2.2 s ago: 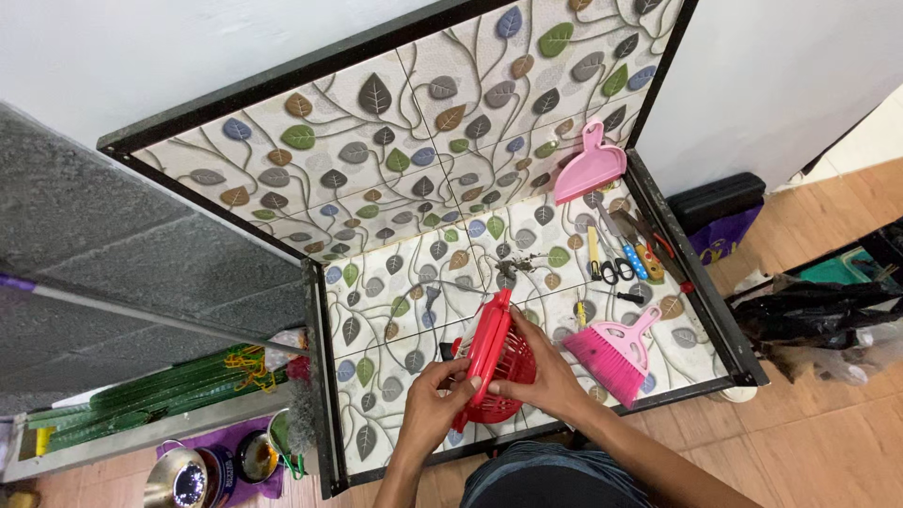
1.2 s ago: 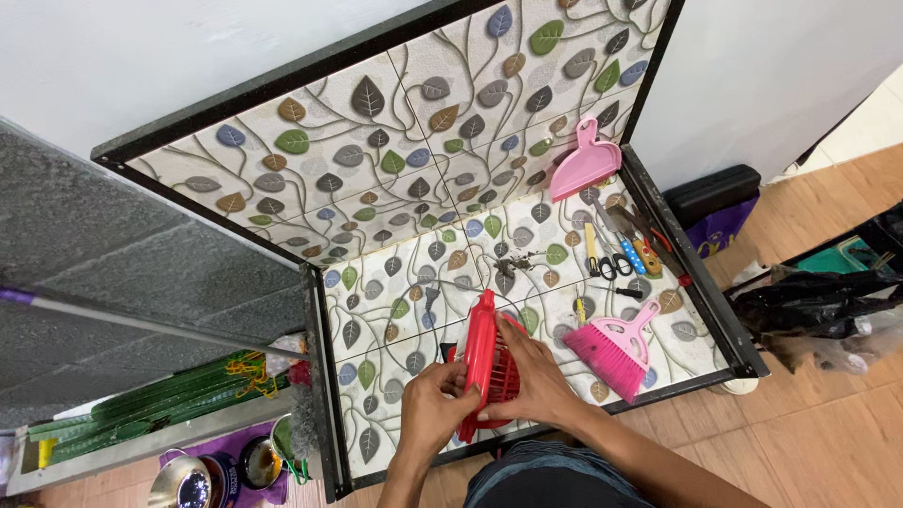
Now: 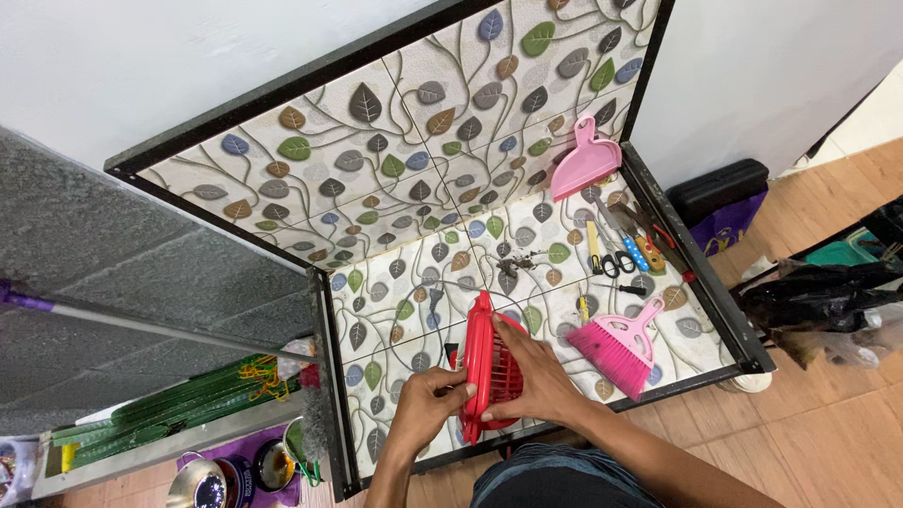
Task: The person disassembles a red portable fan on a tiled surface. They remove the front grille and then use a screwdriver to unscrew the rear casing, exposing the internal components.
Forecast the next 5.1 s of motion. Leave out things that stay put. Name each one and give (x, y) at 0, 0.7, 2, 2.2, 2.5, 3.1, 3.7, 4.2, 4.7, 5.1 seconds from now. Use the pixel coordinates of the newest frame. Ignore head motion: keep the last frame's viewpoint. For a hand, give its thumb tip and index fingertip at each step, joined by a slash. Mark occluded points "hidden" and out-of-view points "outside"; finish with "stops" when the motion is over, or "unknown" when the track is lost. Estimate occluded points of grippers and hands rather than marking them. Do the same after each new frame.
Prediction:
red portable fan: (488, 367) (491, 363) (505, 357) (502, 350) (495, 345) (486, 360) (467, 350) (476, 346) (488, 349) (496, 344)
left hand: (472, 387)/(469, 375) (490, 392)/(472, 379) (486, 357)/(473, 328) (480, 351)/(469, 333) (462, 341)/(447, 326) (429, 365)/(437, 364) (432, 397)/(442, 388) (469, 399)/(478, 397) (494, 405)/(503, 404) (509, 400)/(522, 401)
right hand: (486, 423)/(499, 319) (489, 406)/(503, 312) (515, 328)/(496, 298) (527, 319)/(517, 287) (543, 318)/(541, 300) (546, 350)/(558, 323) (566, 374)/(566, 360) (560, 381)/(559, 363) (573, 381)/(562, 363) (577, 376)/(578, 366)

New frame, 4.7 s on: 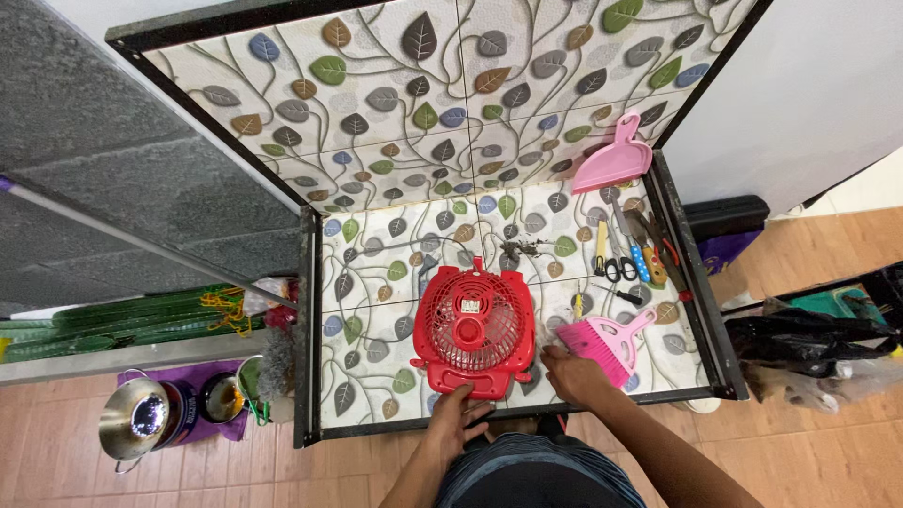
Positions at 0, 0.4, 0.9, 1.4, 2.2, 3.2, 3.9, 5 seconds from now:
pink hand brush: (604, 344) (604, 344) (604, 344) (604, 344) (604, 344) (612, 347) (584, 196) (587, 178)
clear plastic fan blade: (547, 336) (547, 336) (547, 336) (547, 336) (547, 336) (547, 336) (547, 336) (570, 339)
left hand: (469, 385)/(477, 385) (484, 382)/(495, 385) (478, 384)/(487, 393) (482, 386)/(492, 393) (488, 406)/(486, 414) (489, 404)/(489, 410) (479, 405)/(479, 406) (483, 393)/(493, 397)
right hand: (550, 375)/(543, 356) (558, 372)/(559, 362) (557, 382)/(559, 376) (573, 389)/(576, 385) (632, 303)/(625, 293) (621, 323)/(619, 310) (576, 194)/(572, 187) (562, 355)/(559, 343)

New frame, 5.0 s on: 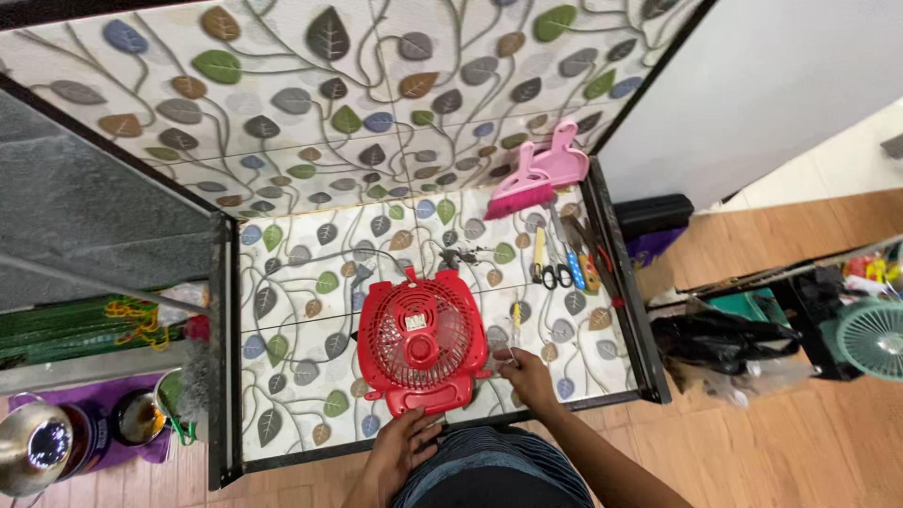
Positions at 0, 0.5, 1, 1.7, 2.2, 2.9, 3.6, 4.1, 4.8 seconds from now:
clear plastic fan blade: (501, 356) (493, 387) (578, 302) (558, 285) stops
short black screwdriver: hidden hidden hidden (579, 361) (548, 391) (550, 389) (517, 378) (508, 376) (504, 379)
left hand: (416, 409)/(428, 411) (410, 406)/(422, 407) (414, 406)/(425, 408) (411, 406)/(408, 405) (420, 412)/(414, 406) stops
right hand: (497, 365)/(494, 353) (504, 392)/(508, 379) (564, 309)/(578, 308) (570, 364)/(574, 355) (537, 394)/(539, 372) (540, 392)/(536, 374) (517, 389)/(516, 373) (506, 385)/(503, 371) (507, 387)/(498, 373)

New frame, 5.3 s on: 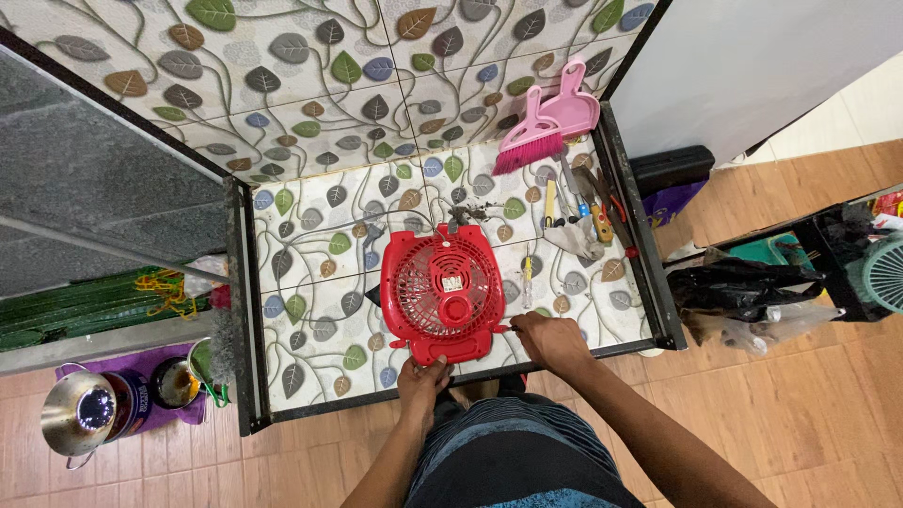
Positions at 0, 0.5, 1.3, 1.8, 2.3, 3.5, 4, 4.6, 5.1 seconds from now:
right hand: (520, 330)/(515, 321) (517, 334)/(514, 306) (516, 329)/(523, 320) (528, 327)/(523, 311) (525, 323)/(527, 313) (519, 331)/(523, 319) (522, 322)/(524, 311) (520, 331)/(533, 330) (519, 330)/(523, 320)

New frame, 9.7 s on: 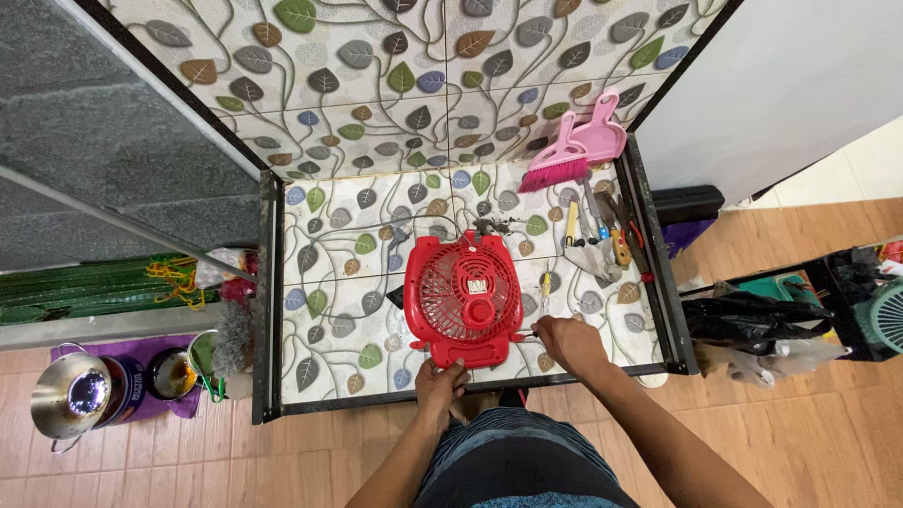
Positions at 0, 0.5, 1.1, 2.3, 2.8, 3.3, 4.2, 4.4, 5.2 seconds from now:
right hand: (533, 326)/(542, 330) (537, 339)/(542, 335) (538, 345)/(544, 330) (529, 328)/(546, 332) (539, 337)/(540, 329) stops

